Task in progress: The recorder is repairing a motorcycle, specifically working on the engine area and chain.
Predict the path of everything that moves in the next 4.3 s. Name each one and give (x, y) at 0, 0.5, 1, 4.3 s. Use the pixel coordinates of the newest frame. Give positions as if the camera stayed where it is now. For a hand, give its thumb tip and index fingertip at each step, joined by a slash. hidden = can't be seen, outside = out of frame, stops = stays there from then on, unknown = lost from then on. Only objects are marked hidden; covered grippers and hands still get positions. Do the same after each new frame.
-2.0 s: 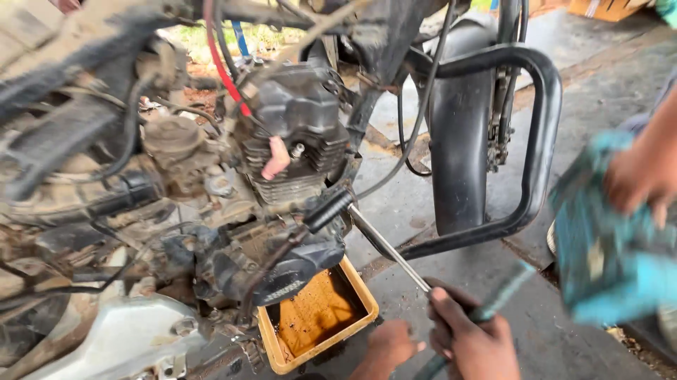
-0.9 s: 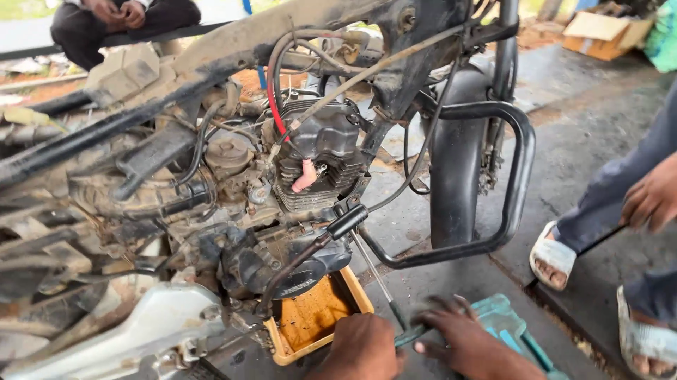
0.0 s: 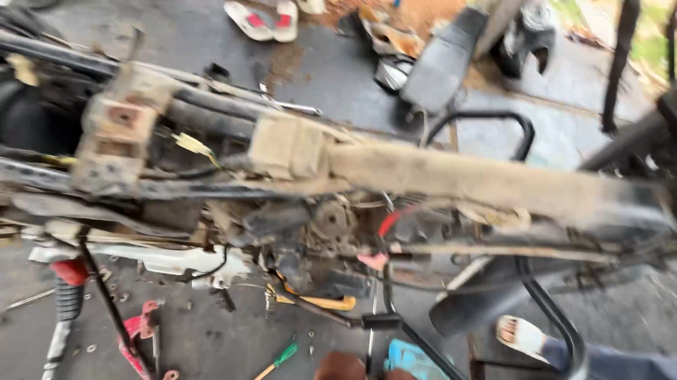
T-handle socket wrench with green handle: hidden hidden (375, 350) (407, 378)

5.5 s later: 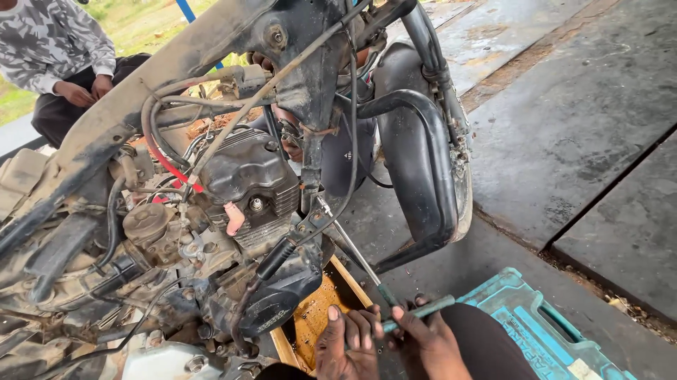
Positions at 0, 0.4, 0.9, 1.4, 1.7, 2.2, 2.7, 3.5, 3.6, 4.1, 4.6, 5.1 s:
T-handle socket wrench with green handle: (380, 286) (381, 293) (375, 299) (385, 288) (384, 289) (384, 281) (384, 267) (395, 279) (391, 276) (387, 277) (386, 281) (377, 287)
left hand: (331, 314)/(347, 348) (434, 299)/(425, 269) (466, 283)/(450, 281) (407, 286)/(415, 311) (413, 294)/(422, 313) (372, 301)/(380, 315) (373, 260)/(359, 243) (377, 265)/(374, 246) (377, 265)/(374, 245) (373, 263)/(369, 243) (370, 261)/(368, 242) (363, 264)/(364, 245)
right hand: (406, 308)/(407, 300) (404, 321)/(412, 287) (373, 311)/(366, 306) (403, 322)/(402, 302) (403, 321)/(396, 295) (421, 296)/(398, 267) (427, 303)/(441, 279) (417, 309)/(422, 294) (399, 319)/(428, 288) (387, 286)/(378, 299) (415, 320)/(425, 301) (428, 326)/(439, 303)

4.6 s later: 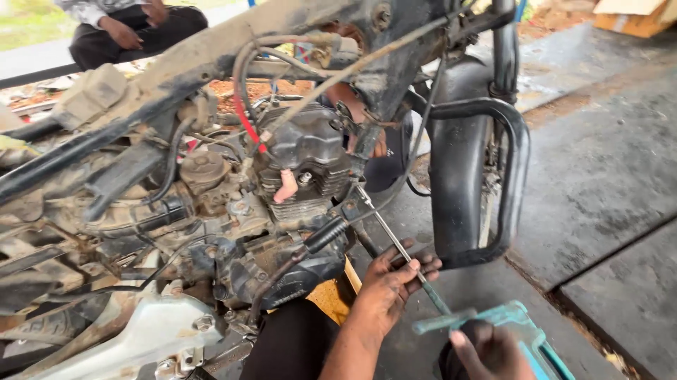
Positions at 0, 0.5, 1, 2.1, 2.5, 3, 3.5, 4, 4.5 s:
T-handle socket wrench with green handle: (423, 282) (413, 286) (429, 279) (427, 284) (424, 283) (429, 288) (430, 286) (430, 290) (439, 274)
left hand: (417, 258)/(411, 240) (410, 260)/(408, 242) (420, 264)/(420, 245) (412, 250)/(407, 235) (408, 245)/(401, 230) (409, 246)/(403, 231) (422, 253)/(418, 238) (414, 250)/(409, 235) (400, 223)/(403, 216)
right hand: (443, 326)/(458, 310) (455, 335)/(471, 315) (437, 344)/(424, 330) (465, 360)/(457, 366) outside (453, 331)/(463, 332) (452, 342)/(445, 342) (441, 344)/(449, 334) (482, 328)/(476, 332)

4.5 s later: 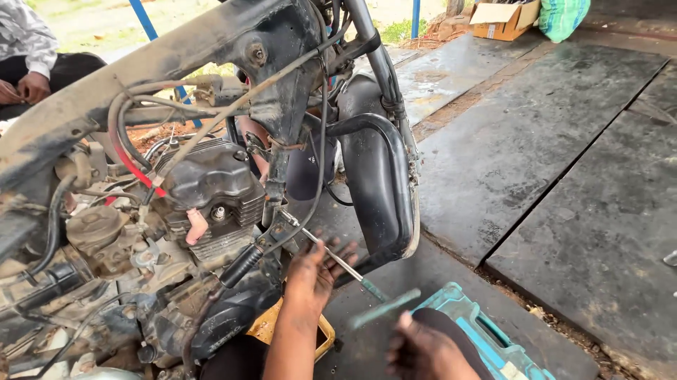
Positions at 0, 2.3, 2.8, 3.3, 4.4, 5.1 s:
T-handle socket wrench with green handle: (361, 279) (305, 373) (344, 375) (380, 376) (329, 323) (327, 318)
right hand: (403, 319)/(400, 324) (400, 153)/(401, 144) unknown

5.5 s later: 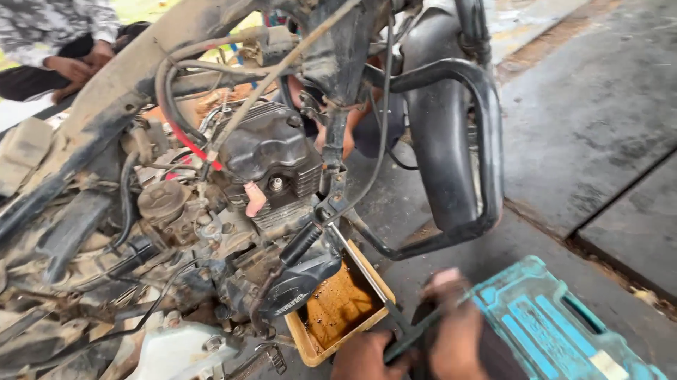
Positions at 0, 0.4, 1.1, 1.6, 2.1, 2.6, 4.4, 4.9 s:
T-handle socket wrench with green handle: (387, 303) (378, 313) (370, 325) (384, 314) (386, 314) (386, 312) hidden hidden
left hand: (405, 367)/(391, 340) (406, 361)/(391, 356) (403, 371)/(380, 355) (404, 339)/(386, 328) (412, 356)/(384, 329) (392, 366)/(387, 350) unknown
right hand: (449, 277)/(435, 289) (445, 269)/(450, 305) (412, 318)/(400, 322) (414, 312)/(408, 314) (405, 319)/(403, 321) (416, 345)/(413, 333) unknown

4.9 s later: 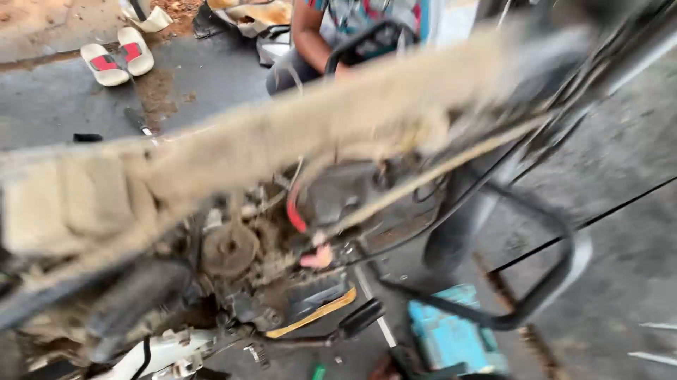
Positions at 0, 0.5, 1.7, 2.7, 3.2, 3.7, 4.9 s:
T-handle socket wrench with green handle: hidden (392, 346) (384, 345) (394, 372) (387, 363) (395, 366) (394, 371)

